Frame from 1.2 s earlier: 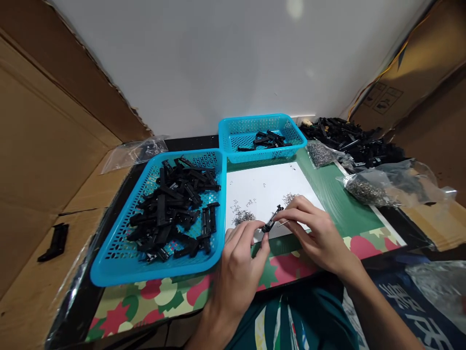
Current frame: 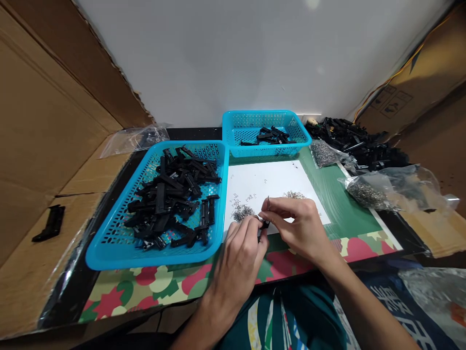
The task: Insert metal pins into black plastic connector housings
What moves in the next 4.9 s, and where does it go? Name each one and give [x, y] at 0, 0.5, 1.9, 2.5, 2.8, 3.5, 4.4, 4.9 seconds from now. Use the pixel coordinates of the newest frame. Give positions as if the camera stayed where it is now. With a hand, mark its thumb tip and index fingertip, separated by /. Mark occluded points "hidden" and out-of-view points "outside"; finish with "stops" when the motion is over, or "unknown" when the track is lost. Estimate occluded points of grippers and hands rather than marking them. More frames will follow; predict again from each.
black plastic connector housing: [264, 227] [274, 208] hidden hidden hidden hidden hidden hidden
black plastic connector housing: hidden hidden hidden [165, 181] [222, 203] [264, 224] [261, 224] [273, 231]
left hand: [257, 233]/[265, 236] [261, 227]/[269, 218] [194, 194]/[193, 200] [183, 177]/[184, 168] [213, 180]/[215, 184] [292, 220]/[281, 232] [273, 224]/[271, 206] [286, 231]/[281, 232]
right hand: [263, 211]/[264, 225] [301, 181]/[289, 185] [275, 202]/[271, 204] [272, 202]/[273, 205] [279, 205]/[283, 208] [291, 227]/[296, 231] [301, 208]/[301, 215] [302, 225]/[304, 231]

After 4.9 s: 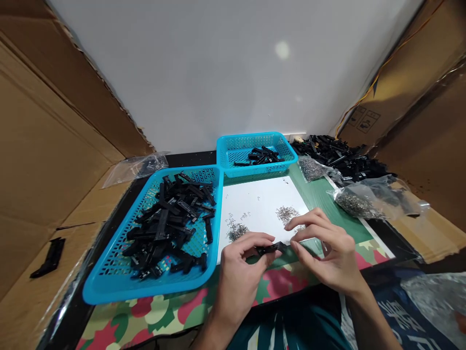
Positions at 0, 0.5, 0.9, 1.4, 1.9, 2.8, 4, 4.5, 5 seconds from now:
black plastic connector housing: [268, 249] [267, 240] [267, 234] [267, 240] stops
left hand: [280, 248]/[276, 249] [271, 243]/[280, 242] [259, 248]/[271, 226] [259, 253]/[272, 254] [265, 253]/[274, 254] [264, 254]/[273, 260] [265, 254]/[274, 254] stops
right hand: [294, 241]/[294, 248] [293, 242]/[292, 249] [292, 230]/[294, 239] [275, 228]/[274, 235] [276, 228]/[277, 236] [281, 221]/[274, 222] [276, 231]/[279, 241] [279, 227]/[275, 234] [278, 229]/[277, 236]

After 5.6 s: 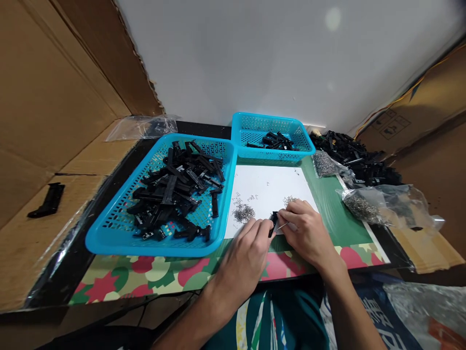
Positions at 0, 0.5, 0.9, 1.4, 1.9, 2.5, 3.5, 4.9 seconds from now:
black plastic connector housing: [272, 224] [271, 223] [271, 224] [272, 224] [271, 221] [267, 220] [267, 212] [271, 215]
thin metal pick tool: [282, 226] [287, 213] [291, 202] [293, 201] [291, 201] hidden hidden [277, 248]
left hand: [267, 236]/[275, 238] [267, 234]/[275, 236] [266, 234]/[274, 236] [267, 234]/[275, 236] [266, 234]/[275, 234] [264, 237]/[277, 234] [270, 232]/[272, 238] [258, 230]/[257, 201]
right hand: [280, 214]/[282, 229] [296, 209]/[282, 208] [284, 204]/[282, 211] [284, 203]/[282, 208] [282, 206]/[280, 212] [257, 192]/[256, 196] [271, 233]/[272, 242] [283, 238]/[274, 239]

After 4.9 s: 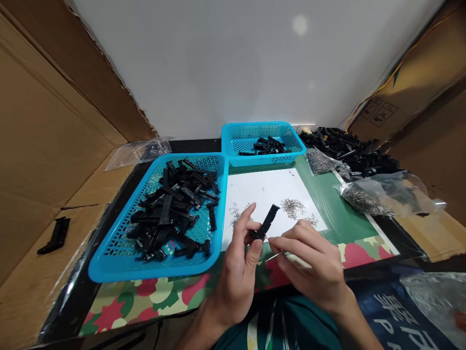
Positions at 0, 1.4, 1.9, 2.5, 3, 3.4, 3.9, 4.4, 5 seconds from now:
black plastic connector housing: [267, 223] [268, 226] [264, 225] [265, 227] [264, 227] [269, 227] [271, 230] [267, 231] [260, 239]
thin metal pick tool: [274, 257] hidden [270, 261] [277, 274] [277, 277] [285, 262] [286, 243] [278, 230] [269, 215]
left hand: [255, 239]/[251, 210] [255, 243]/[257, 218] [252, 242]/[255, 227] [250, 243]/[253, 229] [252, 241]/[254, 232] [258, 232]/[259, 236] [266, 244]/[268, 235] [260, 242]/[264, 245] [261, 245]/[266, 247]
right hand: [279, 245]/[269, 248] [282, 246]/[265, 248] [276, 246]/[264, 248] [276, 249]/[263, 246] [272, 249]/[258, 245] [286, 238]/[267, 241] [285, 225]/[272, 237] [288, 218]/[267, 208] [258, 227]/[260, 230]

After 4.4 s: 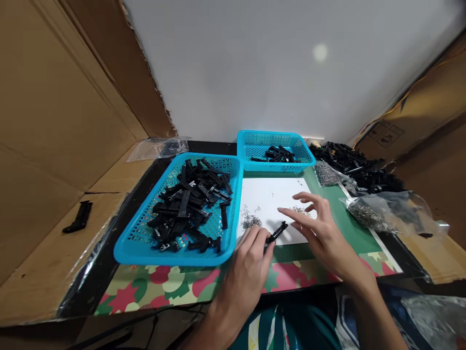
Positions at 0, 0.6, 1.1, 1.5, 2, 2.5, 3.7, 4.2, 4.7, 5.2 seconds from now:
black plastic connector housing: [276, 233] [271, 240] [270, 241] [293, 240] [297, 158] hidden hidden hidden hidden hidden
black plastic connector housing: hidden hidden hidden hidden hidden hidden hidden [299, 241] [283, 237] [287, 237]
thin metal pick tool: [289, 232] [282, 217] hidden hidden hidden hidden hidden hidden hidden hidden
left hand: [268, 243]/[273, 246] [269, 246]/[275, 248] [269, 244]/[275, 248] [279, 258]/[283, 252] [222, 217]/[230, 220] [212, 216]/[229, 197] unknown
right hand: [299, 221]/[281, 210] [271, 227]/[271, 230] [272, 234]/[271, 241] [313, 225]/[302, 218] [302, 157]/[308, 157] [310, 184]/[309, 183] [320, 205]/[320, 213] [328, 216]/[325, 223] [305, 225]/[303, 232] [297, 226]/[296, 235]

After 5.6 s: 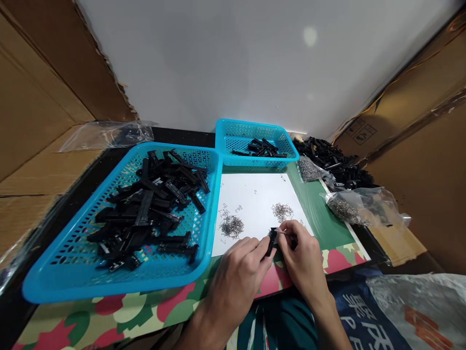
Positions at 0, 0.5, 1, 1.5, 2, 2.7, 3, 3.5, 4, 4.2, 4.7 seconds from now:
thin metal pick tool: [281, 231] [284, 234] [288, 225] [293, 216] [293, 219] [288, 225] [286, 228] [286, 229] [287, 229] [283, 232] [277, 233]
left hand: [269, 251]/[274, 249] [269, 250]/[275, 244] [269, 249]/[275, 246] [270, 248]/[275, 245] [271, 250]/[275, 242] [269, 249]/[276, 243] [268, 249]/[275, 243] [269, 247]/[276, 239] [269, 248]/[276, 241] [270, 247]/[275, 243] [269, 247]/[274, 245]
right hand: [280, 231]/[278, 235] [282, 232]/[279, 240] [294, 226]/[283, 224] [285, 217]/[282, 223] [287, 220]/[284, 224] [294, 223]/[286, 224] [283, 227]/[281, 234] [288, 230]/[280, 232] [283, 229]/[278, 236] [284, 230]/[278, 237] [281, 228]/[277, 240]

